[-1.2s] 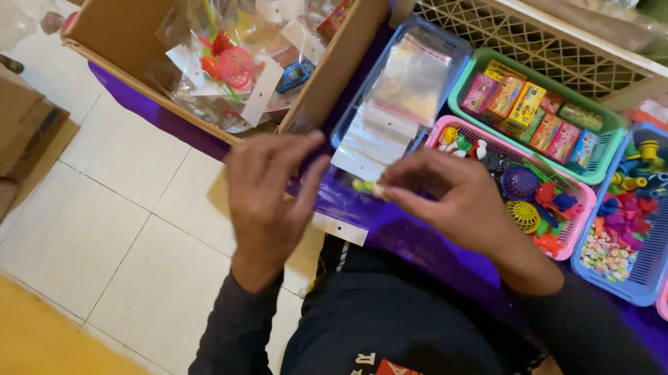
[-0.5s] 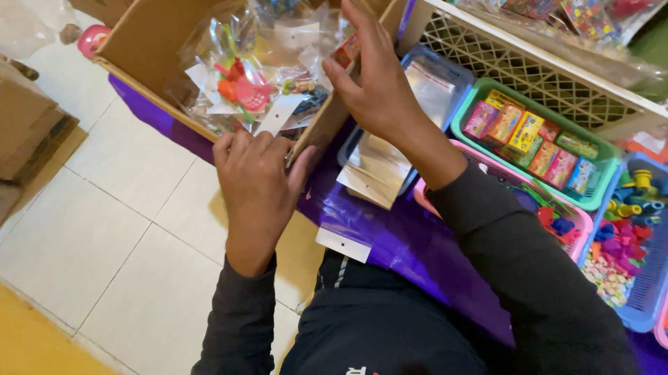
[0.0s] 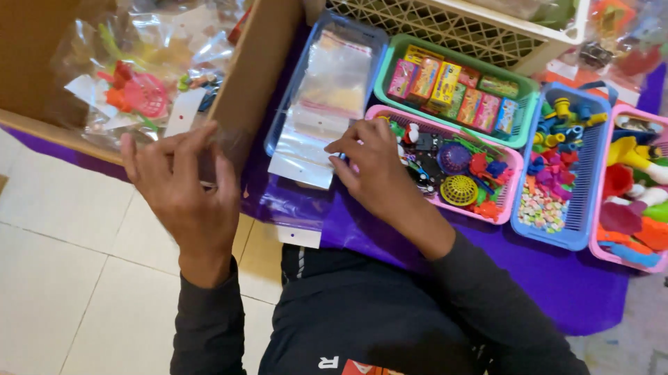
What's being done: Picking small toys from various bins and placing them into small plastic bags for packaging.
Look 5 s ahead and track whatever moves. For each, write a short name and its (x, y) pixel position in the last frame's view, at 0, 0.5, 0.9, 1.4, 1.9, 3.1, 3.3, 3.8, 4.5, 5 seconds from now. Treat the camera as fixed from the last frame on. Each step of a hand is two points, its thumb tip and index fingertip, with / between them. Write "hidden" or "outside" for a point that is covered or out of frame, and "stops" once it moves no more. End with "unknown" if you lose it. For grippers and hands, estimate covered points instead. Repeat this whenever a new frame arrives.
single small clear plastic bag: (334, 79) (334, 79) (334, 79) (334, 79) (334, 79) (334, 79) (334, 79) (339, 87) (435, 164) (389, 217)
left hand: (207, 141)/(210, 127) (305, 137)/(314, 128) (310, 125)/(312, 123) (311, 117)/(311, 117) (318, 107)/(311, 79) (326, 99)/(324, 105) (326, 96)/(322, 100) (320, 86)/(307, 42) (345, 98)/(316, 78) (320, 102)/(301, 82)
right hand: (331, 158)/(328, 151) (333, 134)/(331, 130) (334, 123)/(336, 120) (343, 110)/(341, 107) (349, 103)/(343, 102) (338, 112)/(338, 113) (333, 112)/(336, 109) (343, 105)/(350, 108) (463, 158)/(461, 144) (429, 208)/(416, 196)

